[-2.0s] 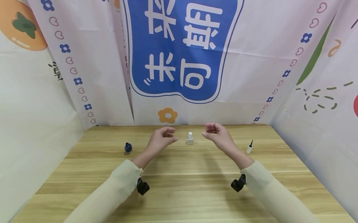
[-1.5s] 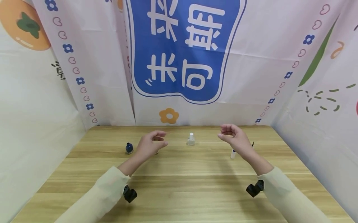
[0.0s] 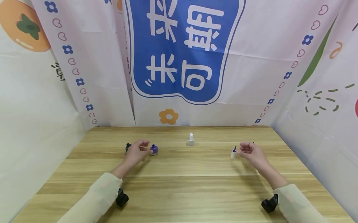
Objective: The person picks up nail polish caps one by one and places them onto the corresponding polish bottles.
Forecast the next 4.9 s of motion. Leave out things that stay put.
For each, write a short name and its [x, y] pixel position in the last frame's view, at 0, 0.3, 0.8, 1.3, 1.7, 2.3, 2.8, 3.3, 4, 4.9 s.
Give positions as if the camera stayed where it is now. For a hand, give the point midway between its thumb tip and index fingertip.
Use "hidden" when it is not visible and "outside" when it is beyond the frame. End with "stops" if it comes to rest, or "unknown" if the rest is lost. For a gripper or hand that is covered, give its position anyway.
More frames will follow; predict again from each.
purple nail polish bottle: [154, 150] [154, 150] [154, 149] [154, 149] [154, 149] [154, 149] [154, 147] [156, 147] [160, 151] [172, 159]
white cap with purple brush: [233, 154] [233, 154] [233, 154] [233, 154] [234, 154] [233, 153] [231, 151] [228, 150] [222, 151] [212, 154]
left hand: [146, 146] [148, 147] [149, 147] [150, 150] [150, 150] [150, 151] [150, 149] [152, 148] [157, 153] [168, 161]
right hand: [233, 148] [230, 152] [228, 153] [227, 155] [228, 156] [227, 157] [225, 155] [221, 154] [215, 154] [206, 157]

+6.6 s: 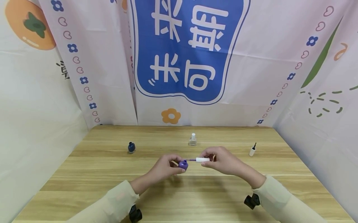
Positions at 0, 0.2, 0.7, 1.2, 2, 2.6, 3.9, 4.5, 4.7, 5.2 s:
white cap with purple brush: [201, 160] [201, 160] [199, 161] [197, 158] [193, 158] [191, 158] [189, 156] stops
right hand: [195, 162] [195, 162] [194, 162] [191, 160] [186, 160] [185, 159] stops

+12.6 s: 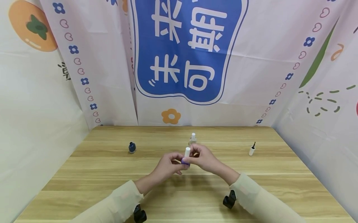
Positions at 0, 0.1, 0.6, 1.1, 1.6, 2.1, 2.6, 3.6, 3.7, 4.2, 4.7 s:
purple nail polish bottle: [185, 163] [185, 163] [185, 162] [186, 163] [186, 163] [185, 163] [185, 163] [183, 156] [183, 156] [179, 152] [176, 150]
white cap with purple brush: [187, 152] [187, 152] [187, 152] [187, 153] [187, 153] [187, 153] [186, 153] [185, 148] [184, 147] [181, 144] [178, 143]
left hand: [184, 163] [184, 163] [182, 163] [183, 163] [182, 164] [182, 164] [182, 163] [181, 158] [180, 157] [177, 152] [174, 151]
right hand: [182, 159] [182, 158] [180, 154] [180, 155] [180, 156] [180, 156] [180, 156] [179, 151] [179, 150] [175, 147] [172, 145]

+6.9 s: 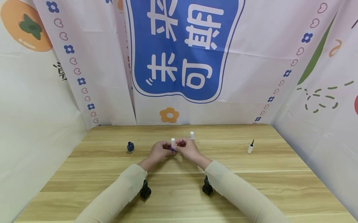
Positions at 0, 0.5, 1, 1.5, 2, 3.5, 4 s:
left hand: [169, 149] [163, 146] [152, 140] [135, 132] [123, 133] [127, 145] [127, 146]
right hand: [169, 145] [179, 144] [197, 137] [219, 129] [244, 126] [246, 146] [244, 149]

